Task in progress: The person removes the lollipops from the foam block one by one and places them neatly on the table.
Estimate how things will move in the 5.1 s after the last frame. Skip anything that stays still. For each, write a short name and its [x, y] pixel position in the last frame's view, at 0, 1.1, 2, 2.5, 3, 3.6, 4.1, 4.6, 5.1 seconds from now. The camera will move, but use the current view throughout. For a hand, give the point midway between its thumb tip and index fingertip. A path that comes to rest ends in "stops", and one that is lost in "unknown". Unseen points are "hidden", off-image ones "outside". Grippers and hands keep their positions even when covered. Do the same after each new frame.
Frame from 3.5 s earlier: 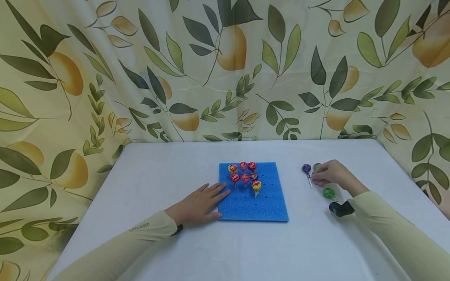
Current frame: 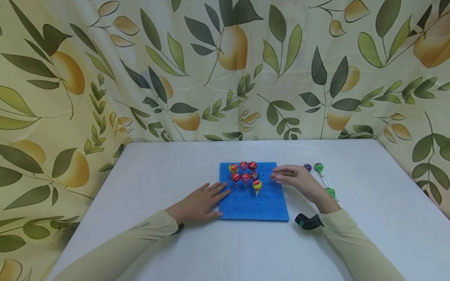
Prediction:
purple lollipop: [255, 176] [255, 176] [254, 177] [254, 177] [255, 176] [257, 172] [260, 170] [266, 167] [276, 164]
right hand: [281, 174] [267, 177] [264, 179] [262, 178] [264, 178] [264, 176] [265, 174] [272, 171] [280, 169]

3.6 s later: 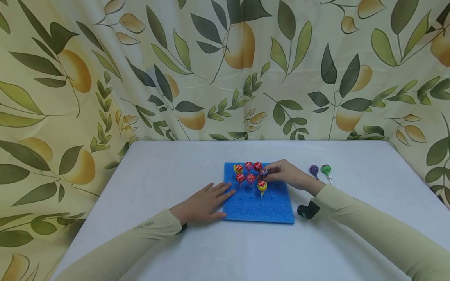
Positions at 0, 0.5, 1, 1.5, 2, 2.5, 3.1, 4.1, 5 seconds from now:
purple lollipop: [263, 173] [265, 170] [272, 168] [282, 165] [297, 160] [313, 163] [322, 176] [323, 185] [321, 190]
right hand: [269, 177] [271, 175] [278, 173] [287, 170] [302, 166] [318, 170] [330, 183] [331, 194] [331, 201]

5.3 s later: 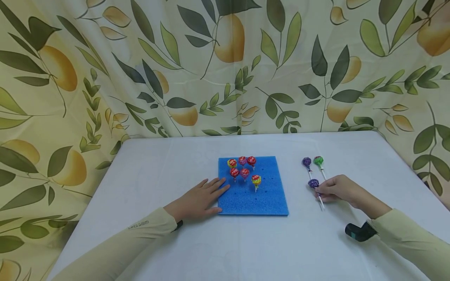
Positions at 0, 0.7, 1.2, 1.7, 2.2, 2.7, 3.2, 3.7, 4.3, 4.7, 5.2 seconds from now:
right hand: [324, 193] [326, 194] [327, 196] [331, 192] [343, 183] [353, 185] [348, 192] [347, 191] [343, 197] stops

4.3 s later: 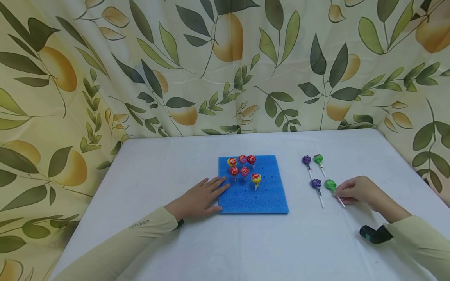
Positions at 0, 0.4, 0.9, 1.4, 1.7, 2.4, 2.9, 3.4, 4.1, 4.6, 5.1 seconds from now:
right hand: [343, 195] [341, 195] [341, 195] [344, 194] [346, 189] [324, 171] [294, 159] [273, 156] [262, 161] [259, 164] [260, 164]

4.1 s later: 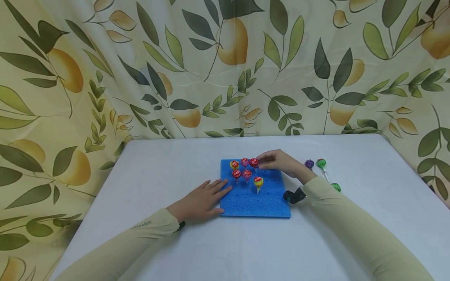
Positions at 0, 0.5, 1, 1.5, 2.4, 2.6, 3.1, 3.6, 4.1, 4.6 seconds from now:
red lollipop: [254, 162] [254, 162] [254, 162] [254, 161] [253, 156] [253, 155] [254, 155] [254, 153] [261, 153] [270, 151]
right hand: [265, 164] [262, 167] [262, 167] [262, 167] [262, 164] [262, 163] [263, 163] [263, 161] [270, 161] [279, 159]

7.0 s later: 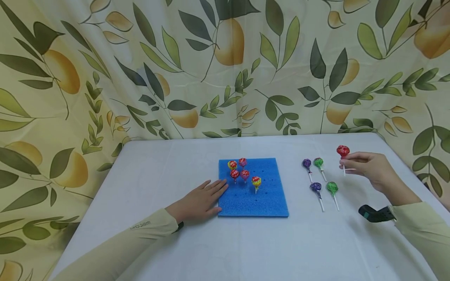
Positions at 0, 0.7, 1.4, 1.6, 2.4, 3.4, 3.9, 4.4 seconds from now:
red lollipop: [342, 151] [343, 156] [335, 159] [333, 161] stops
right hand: [346, 160] [347, 164] [340, 169] stops

